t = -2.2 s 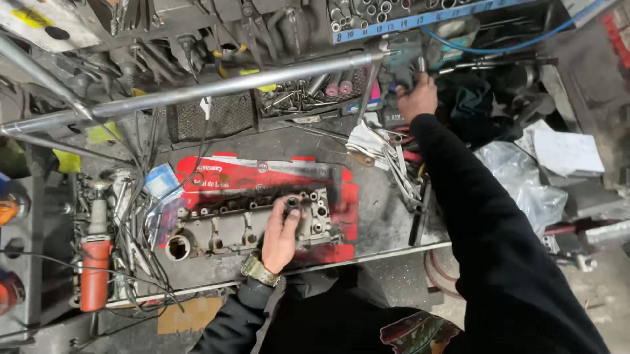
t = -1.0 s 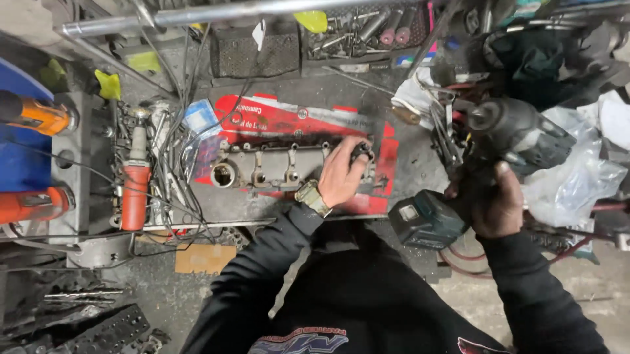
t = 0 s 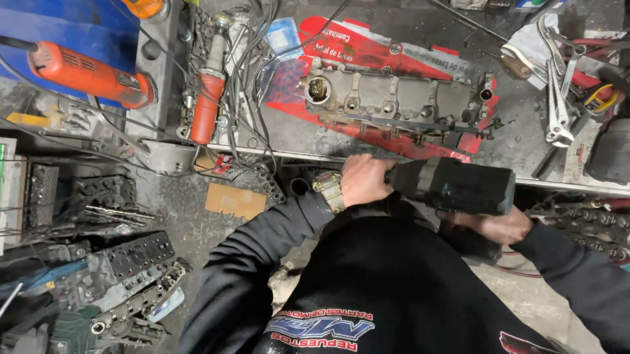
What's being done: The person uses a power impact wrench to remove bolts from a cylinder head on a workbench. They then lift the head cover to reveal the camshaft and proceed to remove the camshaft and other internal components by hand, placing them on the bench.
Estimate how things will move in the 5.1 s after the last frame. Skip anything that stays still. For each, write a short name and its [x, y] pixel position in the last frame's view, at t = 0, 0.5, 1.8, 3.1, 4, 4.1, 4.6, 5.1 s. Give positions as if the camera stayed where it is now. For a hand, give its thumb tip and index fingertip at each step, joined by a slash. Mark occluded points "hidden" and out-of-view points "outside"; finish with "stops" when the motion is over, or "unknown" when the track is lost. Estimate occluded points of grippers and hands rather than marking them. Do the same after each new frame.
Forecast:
cordless impact wrench: [461, 195] [444, 147] [288, 49] [293, 31] [289, 23] [290, 25] [310, 71] [315, 73]
left hand: [387, 184]/[388, 172] [410, 190]/[397, 101] [269, 44]/[294, 41] [275, 24]/[293, 18] [269, 18]/[294, 15] [268, 19]/[291, 10] [280, 62]/[310, 70] [286, 68]/[303, 58]
right hand: [449, 217]/[442, 203] [439, 175]/[432, 168] [311, 84]/[320, 82] [310, 74]/[313, 70] [315, 58]/[326, 61] [319, 62]/[334, 60] [331, 106]/[342, 103] [339, 107]/[354, 106]

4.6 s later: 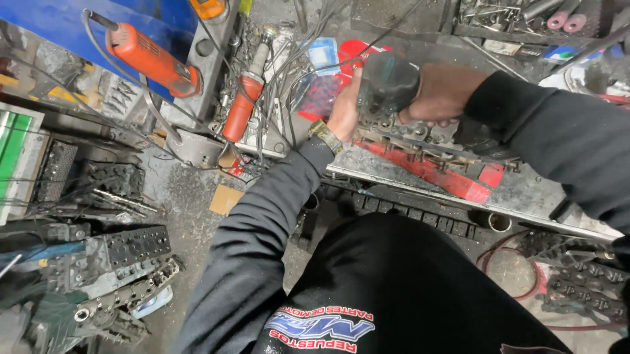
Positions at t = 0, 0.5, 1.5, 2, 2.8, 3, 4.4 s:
cordless impact wrench: [394, 87] [398, 89] [419, 81] [412, 81] [433, 85] [445, 84] [435, 83]
left hand: [355, 73]/[376, 87] [355, 81]/[369, 75] [372, 65]/[393, 68] [367, 71]/[389, 67] [379, 123]/[376, 121] [384, 125]/[379, 122] [366, 93]/[360, 95]
right hand: [407, 123]/[417, 122] [415, 126]/[428, 127] [430, 123]/[432, 123] [421, 124]/[451, 128] [436, 128]/[431, 107] [447, 131]/[441, 108] [443, 121]/[449, 116]

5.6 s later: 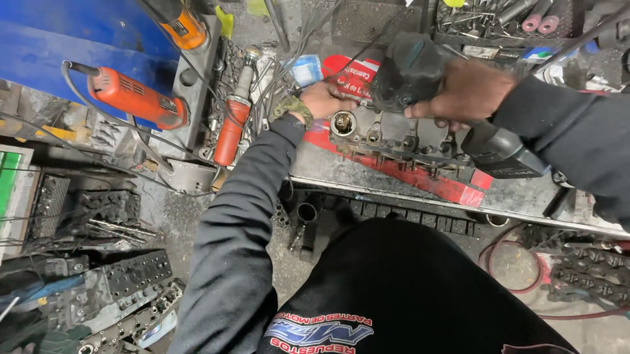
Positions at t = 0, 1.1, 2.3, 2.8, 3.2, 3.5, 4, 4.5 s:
cordless impact wrench: [413, 75] [412, 66] [419, 85] [456, 84] [435, 113] [426, 120] [428, 108] [452, 94]
handful of bolts: hidden hidden hidden [370, 115] [368, 118] [366, 120] [363, 124] [381, 138]
left hand: [353, 107]/[338, 108] [373, 126]/[373, 115] [377, 125]/[377, 112] [374, 113]/[374, 104] [388, 99]/[385, 94] [384, 108]/[373, 107] [369, 104]/[376, 109] [391, 141]/[386, 130]
right hand: [414, 117]/[408, 72] [414, 109]/[416, 111] [422, 128]/[419, 115] [443, 134]/[446, 121] [433, 152]/[460, 158] [436, 157]/[457, 155] [439, 149]/[449, 151] [455, 141]/[447, 117]

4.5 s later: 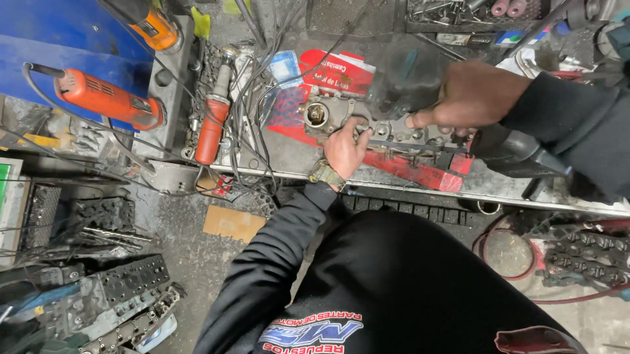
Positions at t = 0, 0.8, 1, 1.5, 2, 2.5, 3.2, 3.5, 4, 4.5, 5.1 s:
cordless impact wrench: [413, 81] [413, 97] [417, 91] [439, 79] [430, 79] [425, 72] [455, 78] [437, 103] [430, 111] [438, 108] [466, 83]
handful of bolts: [358, 131] [369, 129] [372, 129] [378, 128] [375, 105] [367, 105] [356, 106] [366, 141] [386, 139] [392, 141] [379, 138]
left hand: [368, 132]/[363, 123] [380, 133]/[372, 123] [380, 130]/[375, 117] [383, 131]/[382, 121] [380, 113]/[383, 104] [385, 118]/[384, 111] [363, 111]/[367, 106] [370, 114]/[375, 126] [390, 144]/[382, 139] [393, 140]/[387, 136] [393, 136]/[387, 134]
right hand: [419, 125]/[413, 103] [432, 135]/[455, 139] [429, 134]/[449, 137] [441, 124]/[435, 97] [436, 122]/[437, 121] [436, 116]/[439, 123] [456, 124]/[448, 113] [440, 145]/[469, 153] [439, 149]/[459, 150] [447, 148]/[461, 154] [462, 128]/[464, 123]

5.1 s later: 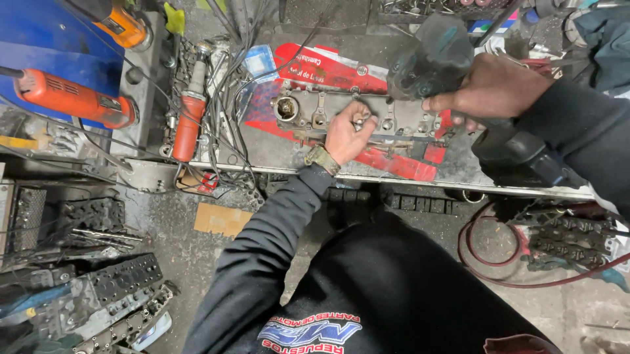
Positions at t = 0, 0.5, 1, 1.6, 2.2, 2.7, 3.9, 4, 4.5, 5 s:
cordless impact wrench: [436, 62] [416, 112] [430, 86] [443, 73] [431, 73] [439, 73] [479, 121] [484, 121] [481, 120] [481, 111]
handful of bolts: [358, 123] [368, 105] [390, 124] [391, 114] [369, 102] [392, 114] [382, 123] [384, 131] [418, 143] [419, 139]
left hand: [372, 120]/[366, 119] [376, 112]/[385, 98] [386, 122]/[379, 116] [392, 115]/[391, 105] [384, 82]/[382, 83] [388, 112]/[377, 109] [389, 107]/[396, 110] [396, 108]/[396, 122] [418, 147]/[416, 135] [418, 142]/[417, 118]
right hand: [433, 108]/[437, 104] [437, 140]/[457, 126] [445, 128]/[453, 129] [448, 118]/[460, 115] [439, 114]/[456, 125] [449, 117]/[463, 116] [482, 163]/[508, 172] [485, 164]/[499, 161] [480, 162]/[479, 141] [486, 158]/[487, 160]

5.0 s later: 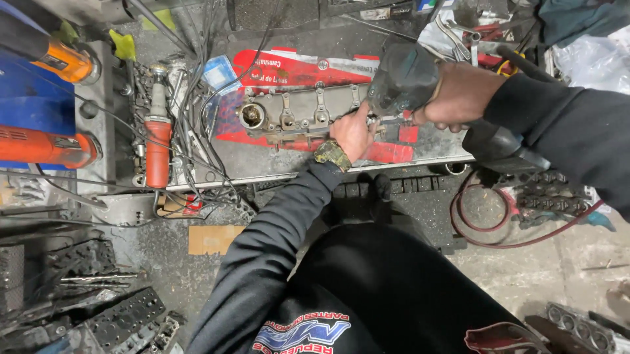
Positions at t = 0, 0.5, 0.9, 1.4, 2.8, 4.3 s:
cordless impact wrench: [408, 81] [422, 66] [427, 69] [425, 80] [417, 61] [439, 53]
handful of bolts: [372, 120] [365, 121] [347, 121] [370, 115] [349, 93] [354, 88]
left hand: [372, 123]/[365, 100] [367, 126]/[364, 115] [344, 104]/[352, 101] [382, 122]/[376, 110] [351, 76]/[354, 77] [355, 71]/[358, 77]
right hand: [423, 125]/[426, 126] [436, 107]/[464, 114] [443, 107]/[468, 112] [451, 109]/[479, 105] [434, 95]/[460, 93] [447, 91]/[474, 97]

